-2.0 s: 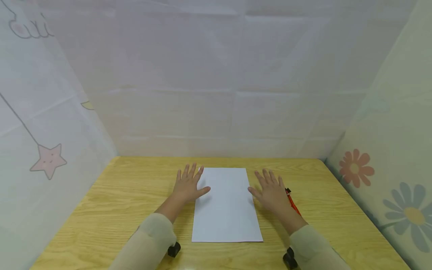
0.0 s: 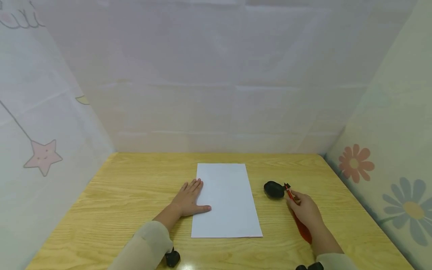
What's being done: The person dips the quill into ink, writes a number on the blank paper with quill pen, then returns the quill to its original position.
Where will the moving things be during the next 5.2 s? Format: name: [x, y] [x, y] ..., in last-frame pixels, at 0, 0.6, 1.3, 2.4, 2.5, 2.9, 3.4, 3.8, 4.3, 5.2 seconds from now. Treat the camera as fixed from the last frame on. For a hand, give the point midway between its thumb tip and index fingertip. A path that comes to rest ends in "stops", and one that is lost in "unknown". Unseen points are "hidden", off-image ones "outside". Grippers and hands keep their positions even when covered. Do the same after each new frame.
red feather quill pen: [299, 221] [298, 218] [291, 213] [283, 207] [282, 207] [279, 203] [280, 206] [303, 204] [308, 203] [311, 198]
right hand: [294, 196] [295, 196] [293, 190] [292, 184] [291, 184] [293, 184] [288, 186] [290, 183] [289, 184] [286, 186]

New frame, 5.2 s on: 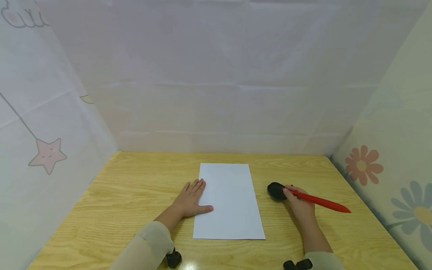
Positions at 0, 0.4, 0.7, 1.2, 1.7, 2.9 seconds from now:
red feather quill pen: [316, 200] [314, 198] [309, 197] [306, 195] [308, 196] [283, 185]
right hand: [290, 188] [288, 191] [285, 191] [284, 192] [285, 191] [264, 178]

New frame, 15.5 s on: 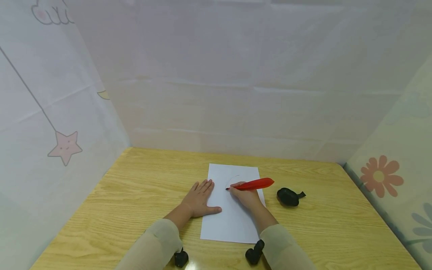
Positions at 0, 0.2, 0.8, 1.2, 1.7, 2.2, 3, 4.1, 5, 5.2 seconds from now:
red feather quill pen: [250, 185] [250, 186] [250, 186] [251, 187] [251, 188] [251, 188] [252, 190] [253, 192] stops
right hand: [235, 189] [235, 189] [235, 191] [235, 191] [235, 193] [235, 194] [235, 197] [237, 200] stops

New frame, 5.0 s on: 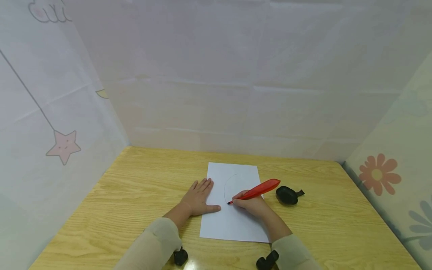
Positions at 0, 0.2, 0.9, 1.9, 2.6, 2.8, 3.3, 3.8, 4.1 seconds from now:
red feather quill pen: [254, 192] [255, 193] [255, 195] [258, 197] [260, 199] [262, 199] [263, 199] [267, 200] [269, 200]
right hand: [237, 202] [237, 202] [239, 205] [242, 209] [244, 211] [245, 212] [246, 212] [249, 212] [250, 212]

